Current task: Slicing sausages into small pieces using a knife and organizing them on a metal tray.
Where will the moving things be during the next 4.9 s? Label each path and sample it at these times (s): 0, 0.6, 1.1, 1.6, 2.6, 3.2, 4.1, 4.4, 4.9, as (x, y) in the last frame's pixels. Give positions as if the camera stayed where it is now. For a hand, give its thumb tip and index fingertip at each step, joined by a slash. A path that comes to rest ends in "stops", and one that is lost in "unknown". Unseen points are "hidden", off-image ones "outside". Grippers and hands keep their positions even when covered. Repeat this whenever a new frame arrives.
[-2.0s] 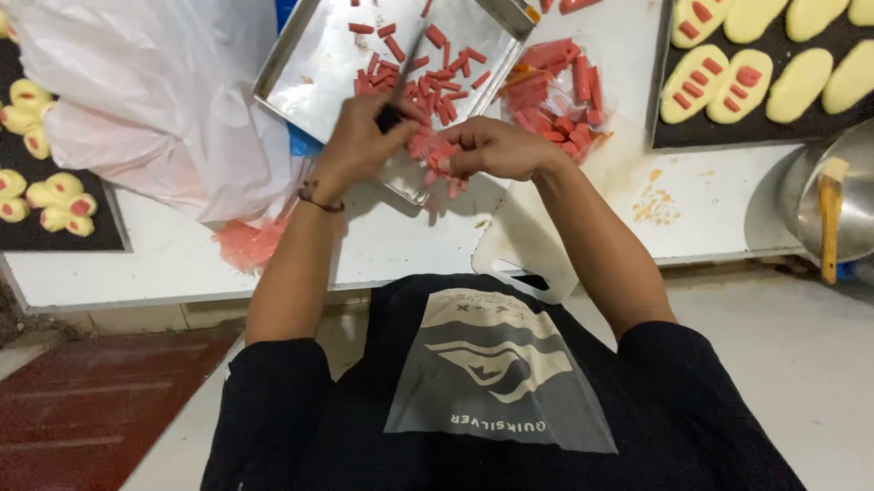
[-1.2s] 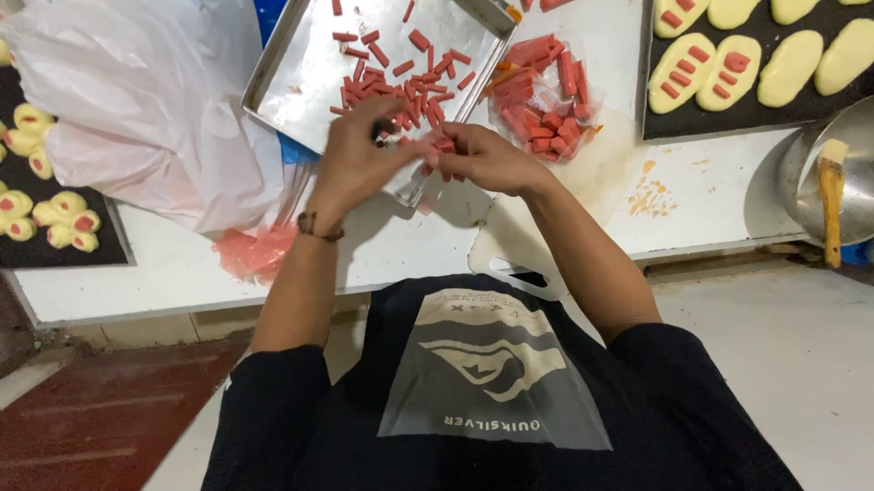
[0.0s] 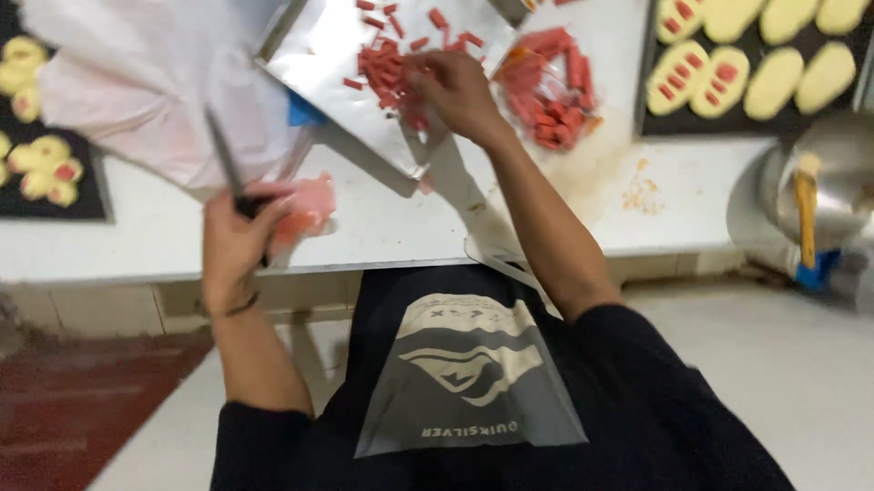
black-handled knife: (232, 175) (220, 191) (346, 203) (513, 144) (573, 171) (566, 169) (569, 153) (560, 160) (549, 152)
red sausage: hidden hidden (572, 95) (593, 121) (614, 128) (605, 133) (604, 140) (600, 135) (589, 132)
pink plastic sausage casing: (298, 202) (270, 206) hidden hidden hidden hidden hidden hidden hidden
left hand: (290, 198)/(290, 189) (256, 194)/(245, 200) (370, 206)/(351, 184) (510, 178)/(504, 176) (566, 189)/(554, 181) (561, 186)/(546, 191) (560, 167)/(549, 194) (554, 177)/(536, 187) (544, 163)/(528, 171)
right hand: (412, 73)/(403, 72) (541, 123)/(547, 110) (579, 94)/(590, 68) (587, 118)/(619, 56) (638, 127)/(623, 94) (631, 129)/(616, 103) (610, 134)/(604, 107) (608, 132)/(607, 104) (594, 129)/(592, 104)

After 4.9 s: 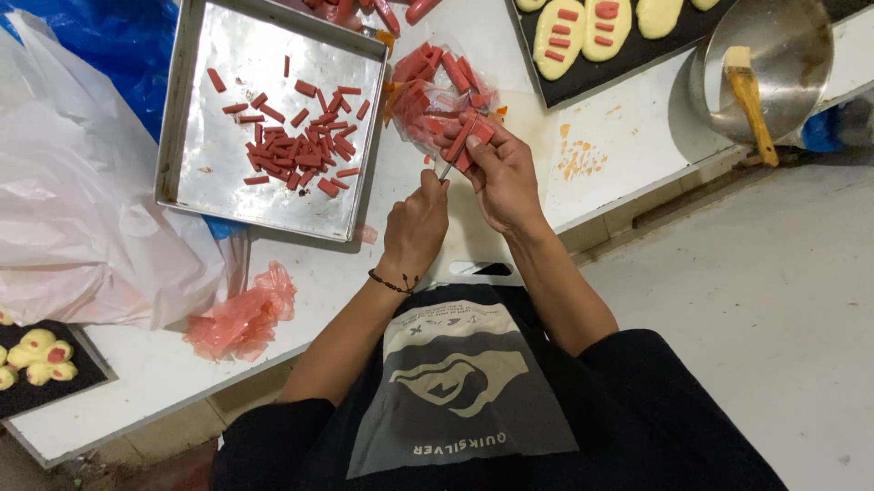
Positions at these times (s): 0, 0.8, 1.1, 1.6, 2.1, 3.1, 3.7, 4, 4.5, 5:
black-handled knife: (447, 170) (450, 183) (456, 177) (405, 197) (415, 205) (308, 180) (294, 159) (255, 150) (254, 159) (268, 137)
red sausage: (468, 142) (461, 141) (471, 142) (452, 171) (451, 185) (326, 171) (328, 194) (337, 182) (334, 168) (327, 155)
left hand: (444, 184)/(437, 194) (449, 198)/(440, 205) (452, 187)/(449, 197) (388, 213)/(371, 219) (387, 216)/(377, 224) (301, 204)/(291, 219) (313, 169)/(319, 172) (272, 153)/(263, 149) (276, 156)/(262, 145) (320, 149)/(321, 152)
right hand: (470, 139)/(461, 115) (471, 143)/(448, 110) (472, 152)/(463, 119) (447, 191)/(431, 159) (446, 206)/(425, 181) (328, 178)/(333, 182) (325, 205)/(330, 216) (340, 185)/(325, 190) (342, 173)/(329, 185) (325, 170)/(324, 155)

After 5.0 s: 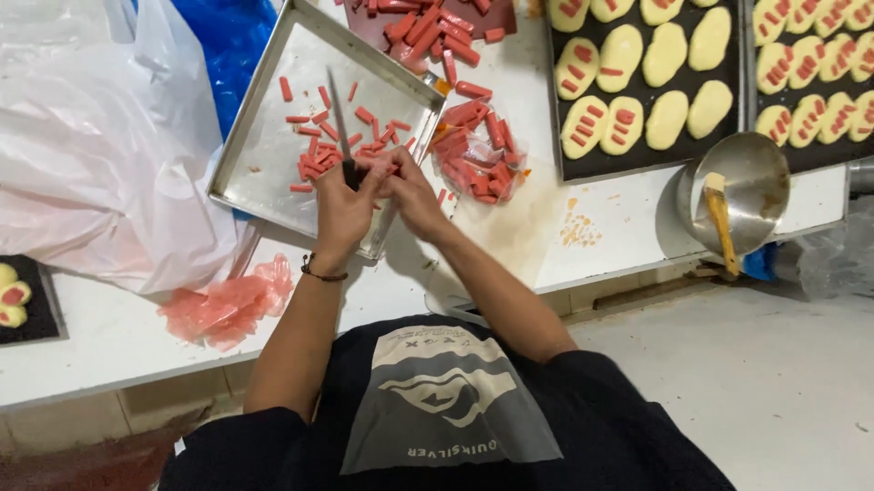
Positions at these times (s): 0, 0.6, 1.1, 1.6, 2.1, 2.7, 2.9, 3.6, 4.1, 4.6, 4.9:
black-handled knife: (343, 139) (262, 157) (188, 286) (223, 255) (480, 206) (517, 230) (515, 230) (517, 224) (520, 223) (521, 228) (518, 231)
red sausage: hidden hidden hidden hidden (528, 182) (567, 188) (565, 190) (548, 202) (553, 200) (542, 204) (541, 209)
pink plastic sausage casing: (374, 165) (337, 177) (236, 288) hidden hidden hidden hidden hidden hidden hidden hidden
left hand: (385, 162)/(384, 165) (313, 168)/(311, 173) (211, 294)/(204, 279) (258, 260)/(255, 261) (473, 230)/(477, 220) (512, 255)/(502, 247) (510, 254)/(495, 251) (517, 240)/(497, 242) (520, 238)/(503, 238) (523, 239)/(505, 243) (517, 242)/(500, 248)
right hand: (378, 182)/(380, 168) (394, 159)/(407, 160) (517, 115)/(520, 119) (503, 131)/(498, 129) (540, 176)/(527, 160) (575, 188)/(574, 157) (578, 187)/(572, 163) (569, 195)/(555, 178) (571, 192)/(555, 181) (559, 198)/(547, 187) (557, 201)/(542, 193)

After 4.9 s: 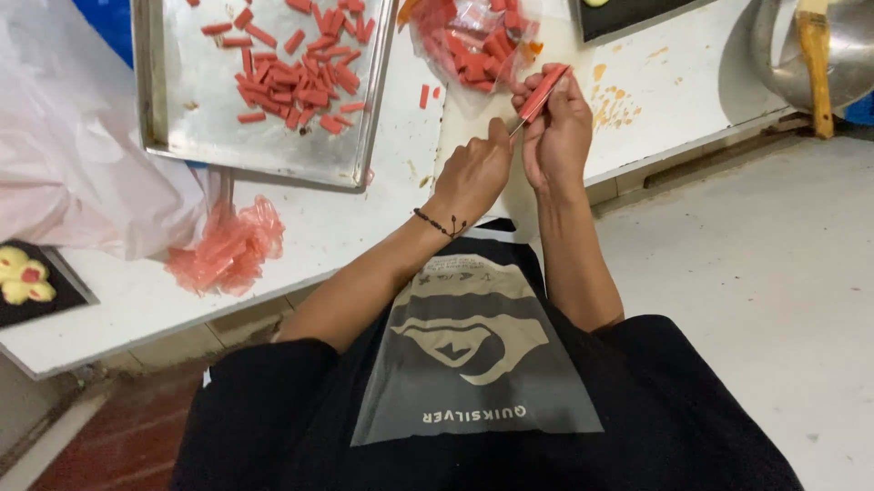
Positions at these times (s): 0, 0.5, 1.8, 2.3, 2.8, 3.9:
black-handled knife: (518, 127) (514, 122) (523, 110) (529, 120) (519, 114) (486, 134)
red sausage: (542, 93) (542, 91) (549, 94) (549, 86) (539, 83) (524, 121)
left hand: (517, 142)/(498, 152) (516, 137)/(514, 151) (521, 136)/(505, 159) (536, 136)/(517, 157) (522, 135)/(513, 135) (433, 134)/(433, 145)
right hand: (563, 78)/(543, 69) (541, 82)/(539, 64) (556, 87)/(548, 62) (575, 77)/(559, 41) (561, 69)/(536, 51) (526, 138)/(512, 94)

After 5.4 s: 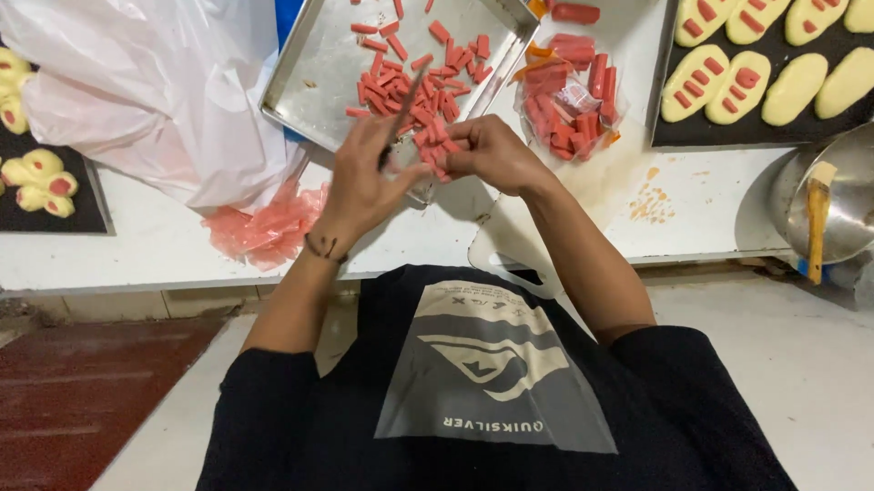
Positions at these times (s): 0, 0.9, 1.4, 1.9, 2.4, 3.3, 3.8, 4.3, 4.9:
black-handled knife: (400, 120) (419, 92) (394, 85) (372, 105) (334, 118) (224, 216) (342, 163) (329, 133) (519, 181)
square metal tray: (399, 71) (399, 71) (399, 71) (399, 71) (399, 71) (399, 71) (399, 71) (415, 76) (428, 60)
clear plastic bag of sausages: (568, 98) (568, 98) (568, 98) (568, 98) (568, 98) (568, 98) (563, 83) (598, 148) (608, 157)
red sausage: (434, 146) (471, 139) (460, 127) (440, 142) (431, 147) hidden hidden hidden hidden
pink plastic sausage casing: hidden hidden (446, 123) (420, 132) (401, 135) (255, 223) hidden hidden hidden
left hand: (438, 171)/(410, 127) (465, 131)/(453, 121) (455, 119)/(455, 121) (431, 126)/(425, 128) (391, 118)/(386, 126) (261, 213)/(228, 203) (380, 176)/(354, 174) (359, 174)/(336, 156) (544, 201)/(528, 178)
right hand: (438, 163)/(427, 146) (462, 153)/(451, 133) (446, 145)/(446, 124) (434, 141)/(453, 132) (426, 159)/(435, 137) (520, 160)/(518, 165) (556, 109)/(575, 91) (603, 195)/(597, 191) (618, 141)/(614, 115)

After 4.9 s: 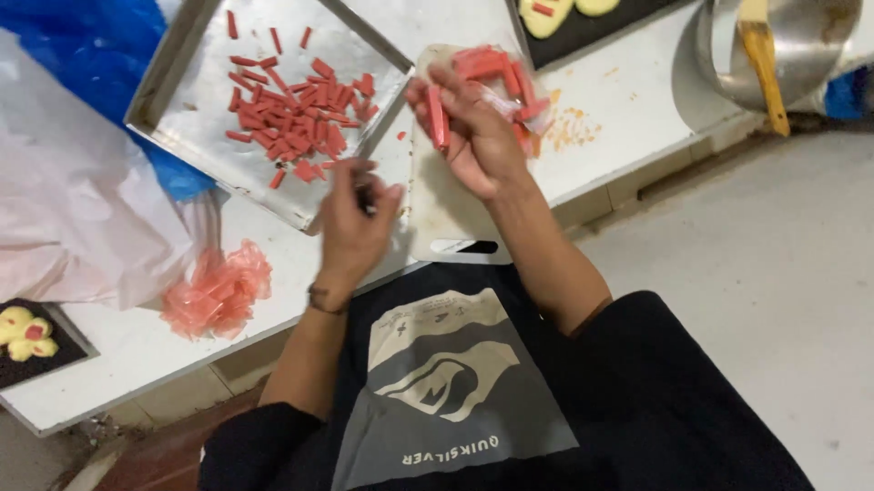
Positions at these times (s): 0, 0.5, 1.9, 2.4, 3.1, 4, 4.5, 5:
black-handled knife: (366, 177) (366, 187) (388, 190) (395, 151) (387, 171) (389, 149) (403, 141) (373, 173)
red sausage: (438, 117) (372, 137) (380, 160) (396, 148) (407, 130) (411, 122) (407, 121) (406, 140)
left hand: (400, 186)/(376, 171) (371, 217)/(366, 204) (391, 213)/(382, 207) (400, 187)/(395, 163) (392, 193)/(388, 190) (400, 182)/(397, 182) (410, 183)/(412, 161) (366, 205)/(337, 201)
right hand: (441, 98)/(431, 73) (377, 105)/(360, 64) (412, 131)/(370, 150) (400, 112)/(386, 127) (415, 105)/(384, 81) (421, 93)/(382, 72) (434, 76)/(372, 83) (417, 84)/(356, 105)

